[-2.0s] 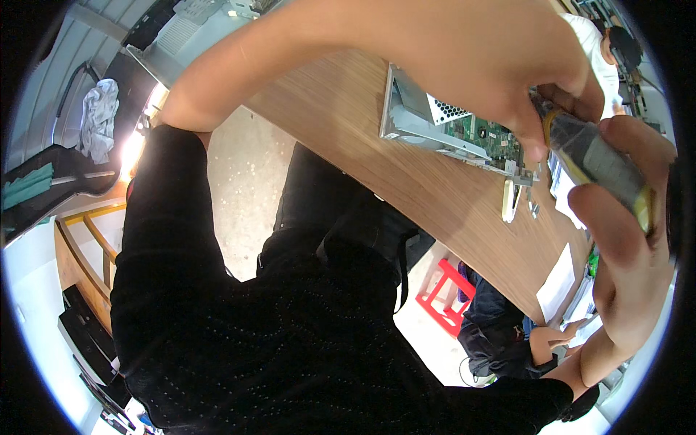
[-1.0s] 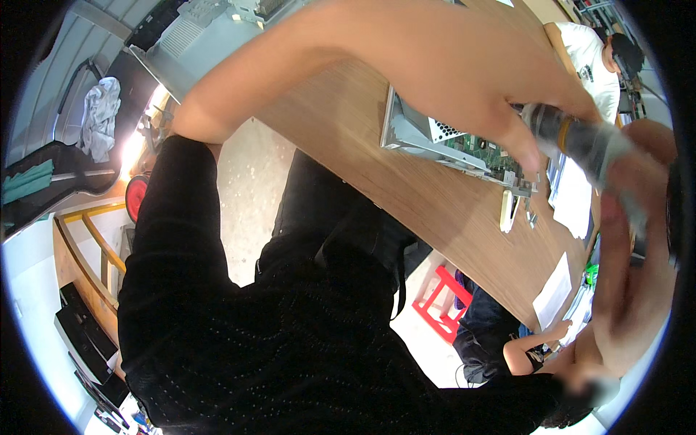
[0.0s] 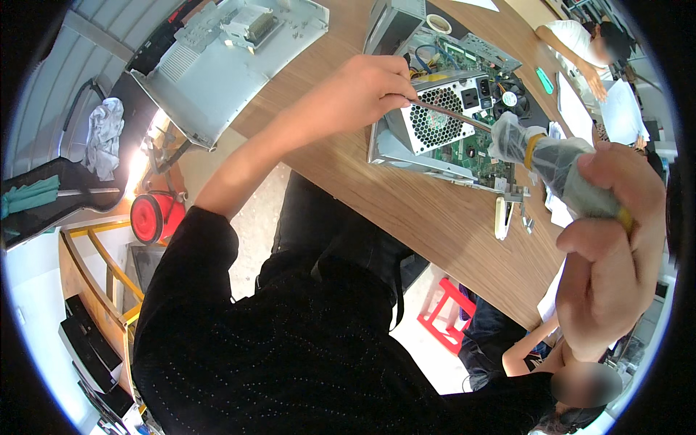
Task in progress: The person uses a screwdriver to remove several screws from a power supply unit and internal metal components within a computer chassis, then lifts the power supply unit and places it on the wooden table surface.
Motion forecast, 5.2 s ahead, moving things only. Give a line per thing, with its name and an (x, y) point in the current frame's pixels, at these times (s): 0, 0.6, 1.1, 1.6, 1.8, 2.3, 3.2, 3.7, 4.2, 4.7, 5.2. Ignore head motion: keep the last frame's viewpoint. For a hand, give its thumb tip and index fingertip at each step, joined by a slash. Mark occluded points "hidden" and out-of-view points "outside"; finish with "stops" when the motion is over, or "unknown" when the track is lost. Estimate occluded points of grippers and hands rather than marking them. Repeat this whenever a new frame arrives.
plastic-wrapped yellow and black screwdriver: (531, 149) (520, 90) (486, 80) (477, 64) (492, 73) (594, 143) (587, 177) (622, 178) (550, 140) (541, 131) (542, 129)
left hand: (405, 105)/(410, 96) (397, 97)/(403, 88) (404, 99)/(402, 88) (395, 99)/(401, 88) (396, 96)/(398, 86) (396, 101)/(403, 91) (410, 90)/(402, 77) (280, 42)/(285, 33) (477, 82)/(484, 70) (512, 131)/(513, 126) (515, 127)/(517, 122)
right hand: (573, 232)/(583, 247) (545, 200)/(583, 129) (529, 162)/(562, 102) (570, 150)/(597, 111) (601, 149)/(621, 131) (612, 196)/(628, 182) (617, 212)/(628, 191) (654, 196)/(658, 182) (571, 140)/(577, 136) (562, 128)/(567, 123) (563, 124)/(570, 120)

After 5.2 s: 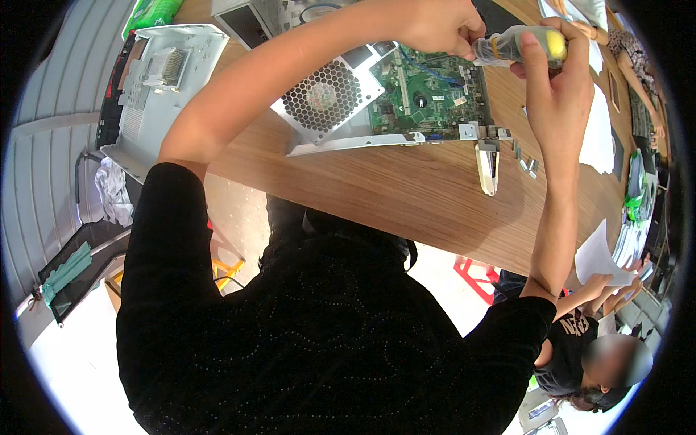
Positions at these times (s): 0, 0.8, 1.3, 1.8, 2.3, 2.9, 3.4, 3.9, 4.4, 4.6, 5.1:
plastic-wrapped yellow and black screwdriver: (500, 48) (466, 12) (467, 15) (436, 4) (459, 24) hidden hidden (450, 21) (449, 14) (483, 18) (559, 42)
left hand: (465, 55)/(469, 46) (475, 38)/(477, 8) (456, 42)/(473, 2) (451, 50)/(462, 7) (440, 41)/(464, 1) (428, 35)/(440, 23) (449, 38)/(472, 4) (452, 44)/(467, 4) (448, 40)/outside (452, 40)/(470, 5) (423, 33)/(444, 20)
right hand: (524, 33)/(537, 24) outside (482, 32)/outside (508, 22)/outside (498, 20)/outside outside (485, 9)/outside (468, 22)/outside (462, 7)/outside (474, 12)/outside (598, 57)/(614, 56)

